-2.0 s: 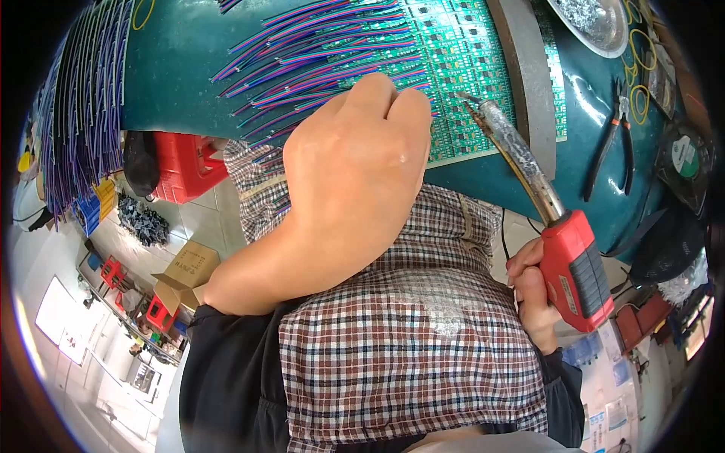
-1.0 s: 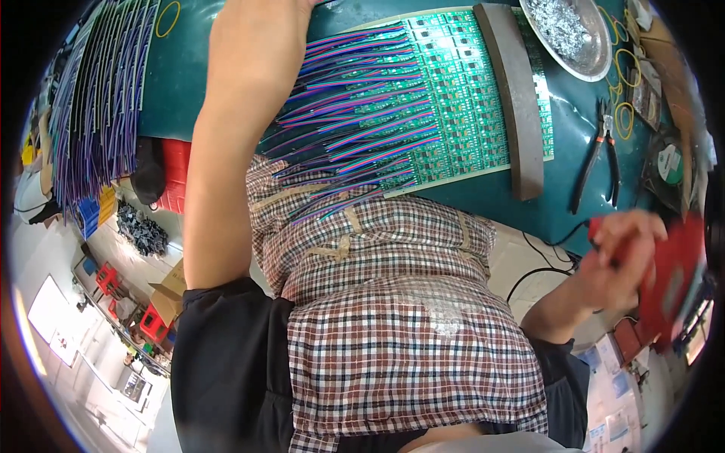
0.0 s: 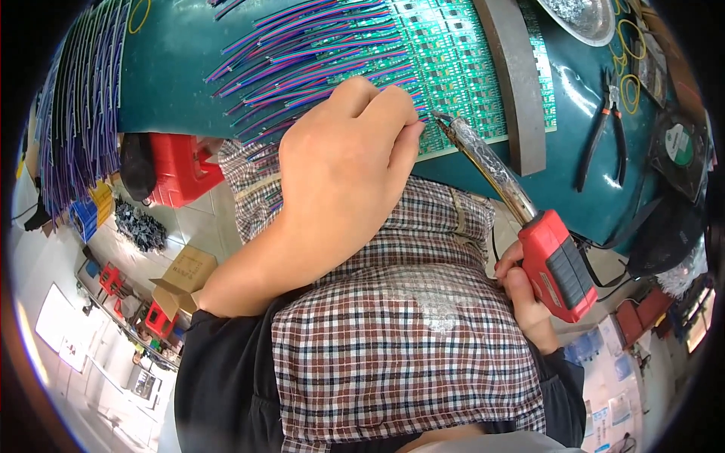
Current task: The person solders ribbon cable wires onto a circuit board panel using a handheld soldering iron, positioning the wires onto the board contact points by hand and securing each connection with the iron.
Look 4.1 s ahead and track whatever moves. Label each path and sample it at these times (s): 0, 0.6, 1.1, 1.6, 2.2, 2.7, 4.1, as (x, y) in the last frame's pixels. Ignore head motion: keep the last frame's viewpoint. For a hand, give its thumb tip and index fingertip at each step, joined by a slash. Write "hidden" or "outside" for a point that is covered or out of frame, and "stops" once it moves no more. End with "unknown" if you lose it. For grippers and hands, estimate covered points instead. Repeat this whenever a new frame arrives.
right hand: (497, 274)/(499, 260) (501, 274)/(504, 260) (501, 275)/(508, 265) (501, 277)/(504, 263) (500, 276)/(508, 265) (499, 277)/(502, 270) (509, 274)/(516, 262)

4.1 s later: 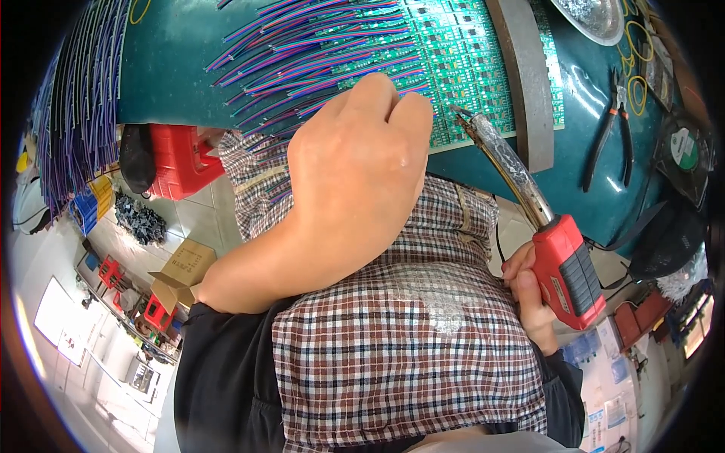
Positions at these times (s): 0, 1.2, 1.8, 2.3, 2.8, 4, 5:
left hand: (410, 125)/(408, 125) (334, 8)/outside (413, 133)/(414, 127) (412, 130)/(413, 127) (415, 130)/(415, 127) stops
right hand: (512, 273)/(520, 261) (513, 273)/(520, 264) (500, 278)/(503, 267) (501, 274)/(504, 261) (503, 277)/(505, 265) (501, 280)/(506, 267) (508, 279)/(510, 270)

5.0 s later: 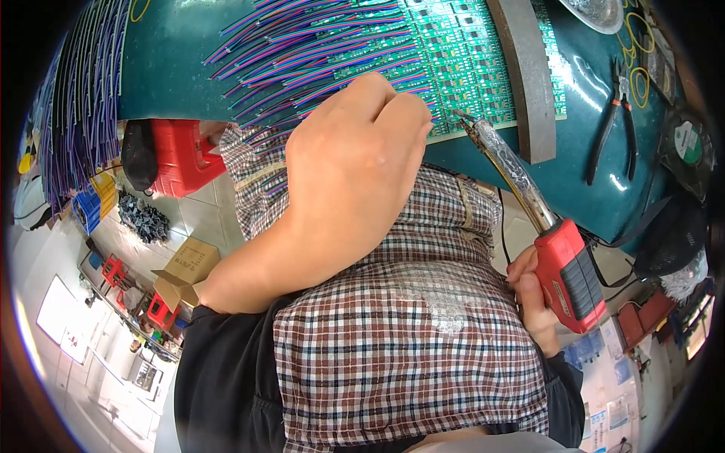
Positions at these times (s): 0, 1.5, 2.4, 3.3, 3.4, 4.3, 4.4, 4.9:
red soldering gun: (557, 240) (556, 235) (558, 240) (543, 236) (543, 236) (543, 240) stops
short multicolored ribbon cable: (435, 120) (373, 139) hidden hidden hidden hidden hidden hidden
short multicolored ribbon cable: hidden hidden (373, 130) (436, 125) stops
left hand: (418, 125)/(416, 120) outside (387, 102)/(396, 94) (416, 133)/(417, 127) (416, 132)/(417, 127) (420, 132)/(417, 127) stops

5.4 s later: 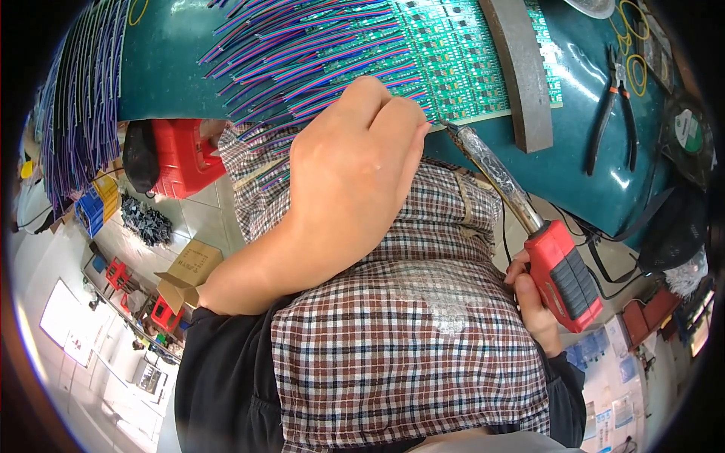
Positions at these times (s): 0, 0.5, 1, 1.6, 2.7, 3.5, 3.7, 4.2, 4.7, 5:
red soldering gun: (547, 241) (544, 241) (559, 244) (645, 192) (563, 22) (615, 119) (614, 133) (567, 140) stops
green circuit board panel: (438, 53) (438, 53) (438, 53) (438, 53) (384, 63) (387, 77) stops
gray metal weight bar: (521, 65) (521, 65) (521, 65) (521, 65) outside (498, 12) stops
short multicolored ribbon cable: (433, 123) hidden hidden (269, 185) (269, 185) (269, 185) (269, 185) (269, 185) hidden hidden
short multicolored ribbon cable: hidden hidden hidden hidden hidden hidden hidden (297, 37) (319, 30) (323, 30)
left hand: (417, 128)/(414, 123) (418, 128)/(415, 122) (418, 131)/(414, 126) (402, 106)/(393, 84) (367, 183)/(389, 77) outside outside (332, 15)/(305, 25) (348, 14)/(321, 31) (348, 14)/(321, 30)
right hand: (505, 281)/(511, 263) (503, 280)/(510, 262) (512, 283)/(521, 257) (583, 212)/(598, 179) (498, 61)/(566, 37) (509, 184)/(534, 142) (532, 221)/(552, 149) (506, 217)/(519, 164) (513, 204)/(522, 181) (517, 206)/(528, 186)

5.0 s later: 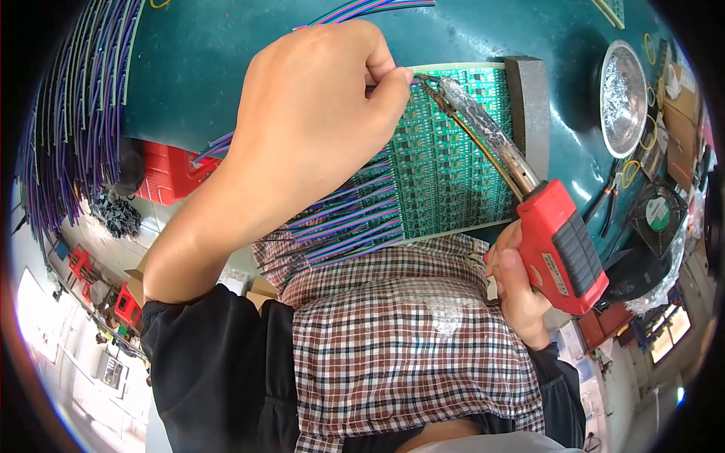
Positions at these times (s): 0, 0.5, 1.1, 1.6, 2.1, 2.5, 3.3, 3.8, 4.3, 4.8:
red soldering gun: (543, 204) (549, 209) (551, 210) (547, 208) (550, 211) (546, 210) (562, 215) (559, 217) (549, 216) (539, 205)
short multicolored ribbon cable: hidden hidden hidden hidden hidden hidden (387, 2) (376, 51) (366, 97) (369, 94)
left hand: (396, 76)/(367, 84) (398, 72)/(366, 84) (397, 70)/(364, 84) (398, 70)/(366, 83) (396, 71)/(365, 82) (404, 75)/(373, 84) (392, 16)/(376, 4) outside (395, 84)/(366, 87) (395, 79)/(364, 86)

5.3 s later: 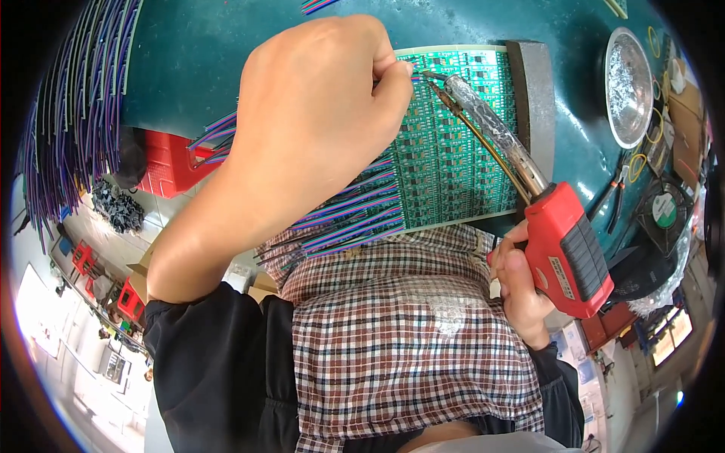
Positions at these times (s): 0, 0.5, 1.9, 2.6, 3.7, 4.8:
short multicolored ribbon cable: (321, 5) (321, 5) (321, 5) (321, 5) (370, 91) (375, 92)

